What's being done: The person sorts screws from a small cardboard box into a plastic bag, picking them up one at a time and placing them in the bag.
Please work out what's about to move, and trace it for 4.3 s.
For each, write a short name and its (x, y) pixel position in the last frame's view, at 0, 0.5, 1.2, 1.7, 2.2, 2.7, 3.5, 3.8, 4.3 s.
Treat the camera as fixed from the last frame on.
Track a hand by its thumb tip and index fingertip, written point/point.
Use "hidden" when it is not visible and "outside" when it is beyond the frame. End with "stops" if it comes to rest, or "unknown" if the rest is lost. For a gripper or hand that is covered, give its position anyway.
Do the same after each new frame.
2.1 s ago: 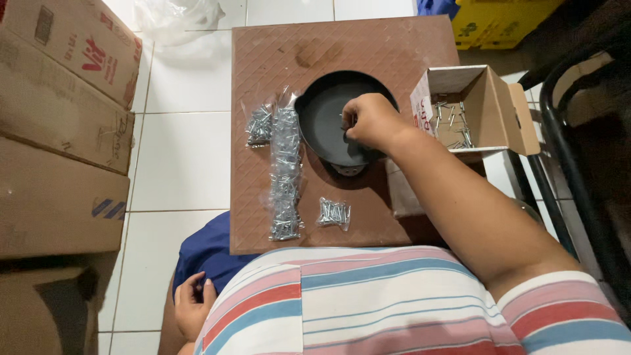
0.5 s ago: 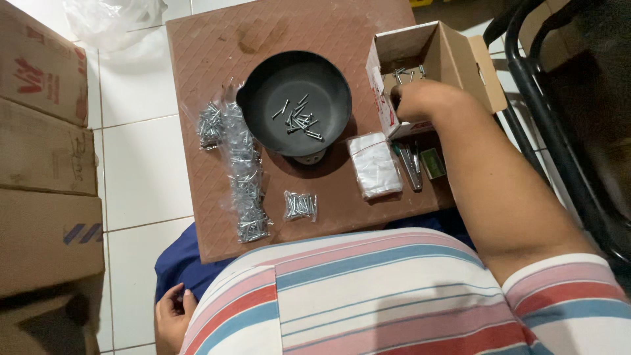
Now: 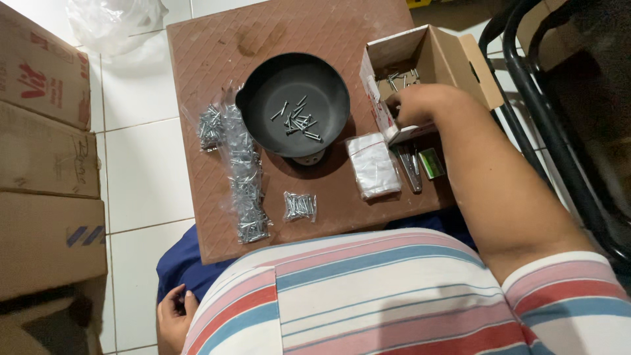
right hand: (408, 121)/(385, 102) (408, 123)/(392, 123) (407, 121)/(390, 115) (405, 122)/(392, 113) (405, 110)/(408, 106) (308, 119)/(300, 119) (411, 108)/(409, 104) (399, 127)/(406, 107) (409, 124)/(404, 124)

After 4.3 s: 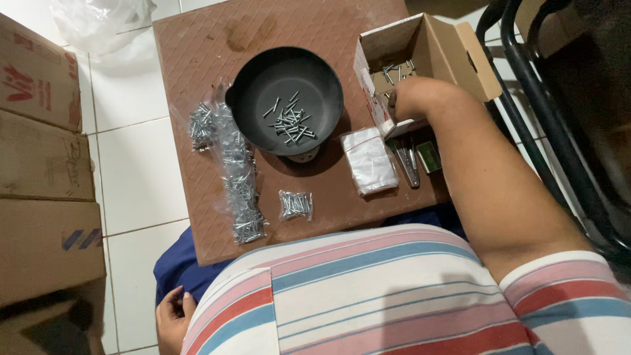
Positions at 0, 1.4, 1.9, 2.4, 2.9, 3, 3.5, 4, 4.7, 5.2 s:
right hand: (405, 117)/(399, 116) (300, 113)/(289, 113) (300, 108)/(293, 98) (402, 95)/(397, 87) (397, 110)/(386, 104) (398, 110)/(385, 103) (297, 129)/(295, 115) (320, 90)/(318, 87) (397, 86)/(403, 90) (371, 76)/(365, 68)

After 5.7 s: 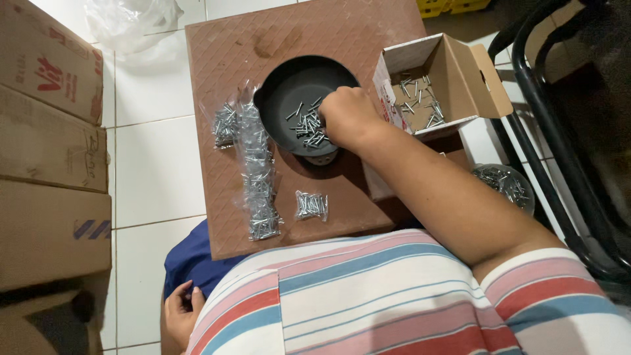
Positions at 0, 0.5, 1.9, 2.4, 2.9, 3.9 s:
right hand: (331, 129)/(330, 126) (313, 117)/(325, 112) (428, 94)/(427, 98) (432, 90)/(424, 88) (400, 171)/(390, 165) (406, 151)/(403, 151)

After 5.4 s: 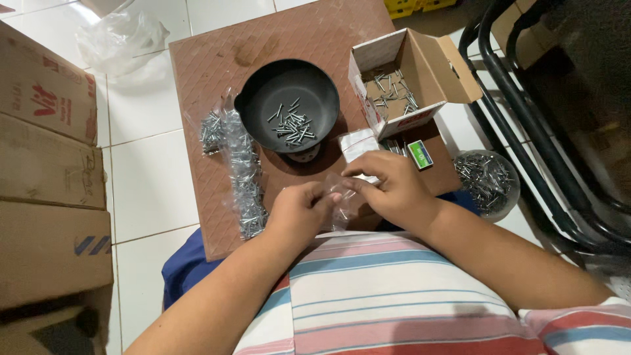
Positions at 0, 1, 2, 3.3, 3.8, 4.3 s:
small clear plastic bag: (340, 200) (341, 196) (256, 131) (283, 127) (287, 120) (291, 122)
left hand: (335, 200)/(326, 207) (345, 222)/(320, 195) (239, 138)/(255, 124) (276, 125)/(283, 117) (283, 120)/(286, 106) (289, 119)/(289, 104)
right hand: (343, 179)/(343, 177) (360, 179)/(356, 184) (307, 113)/(296, 102) (312, 121)/(299, 117) (294, 109)/(281, 102) (303, 116)/(289, 114)

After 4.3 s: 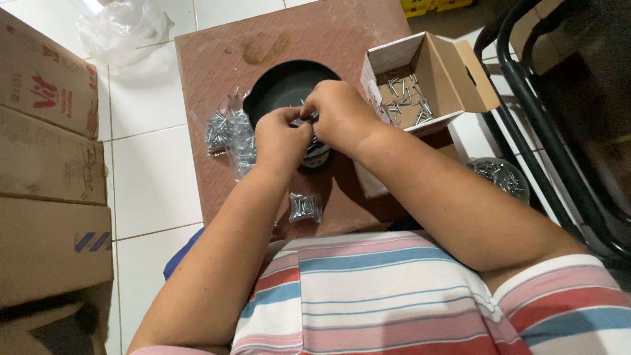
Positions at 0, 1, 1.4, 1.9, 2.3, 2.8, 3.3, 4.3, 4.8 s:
small clear plastic bag: (305, 126) (272, 127) (277, 131) (286, 128) (292, 128) (293, 130) (285, 126) (284, 131) (296, 131)
left hand: (303, 123)/(303, 107) (260, 125)/(265, 101) (264, 127)/(270, 104) (278, 132)/(286, 109) (286, 130)/(290, 109) (285, 128)/(286, 106) (271, 127)/(281, 105) (271, 129)/(280, 112) (282, 128)/(295, 109)
right hand: (317, 120)/(303, 117) (297, 133)/(288, 113) (310, 141)/(304, 134) (314, 114)/(309, 108) (295, 113)/(288, 110) (291, 111)/(283, 109) (293, 96)/(283, 93) (313, 132)/(305, 127) (307, 112)/(294, 107)

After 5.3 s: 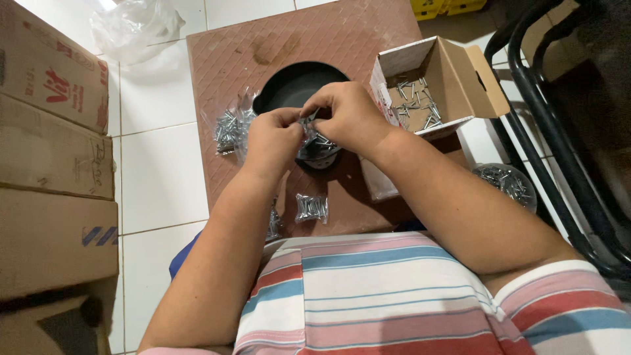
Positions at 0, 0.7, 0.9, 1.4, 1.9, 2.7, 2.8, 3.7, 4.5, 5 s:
small clear plastic bag: (307, 134) (288, 128) (290, 130) (292, 129) (302, 130) (291, 124) (287, 122) (290, 130) (298, 131) (295, 133)
left hand: (296, 127)/(309, 108) (275, 130)/(287, 106) (278, 129)/(288, 105) (278, 130)/(289, 106) (292, 130)/(303, 104) (280, 124)/(287, 99) (277, 126)/(284, 96) (279, 131)/(285, 105) (284, 129)/(291, 106) (279, 134)/(290, 106)
right hand: (312, 123)/(301, 114) (326, 138)/(316, 127) (327, 138)/(323, 129) (323, 140)/(326, 134) (305, 107)/(301, 98) (317, 113)/(308, 104) (317, 138)/(311, 119) (318, 124)/(316, 122) (302, 110)/(292, 105) (332, 129)/(330, 131)

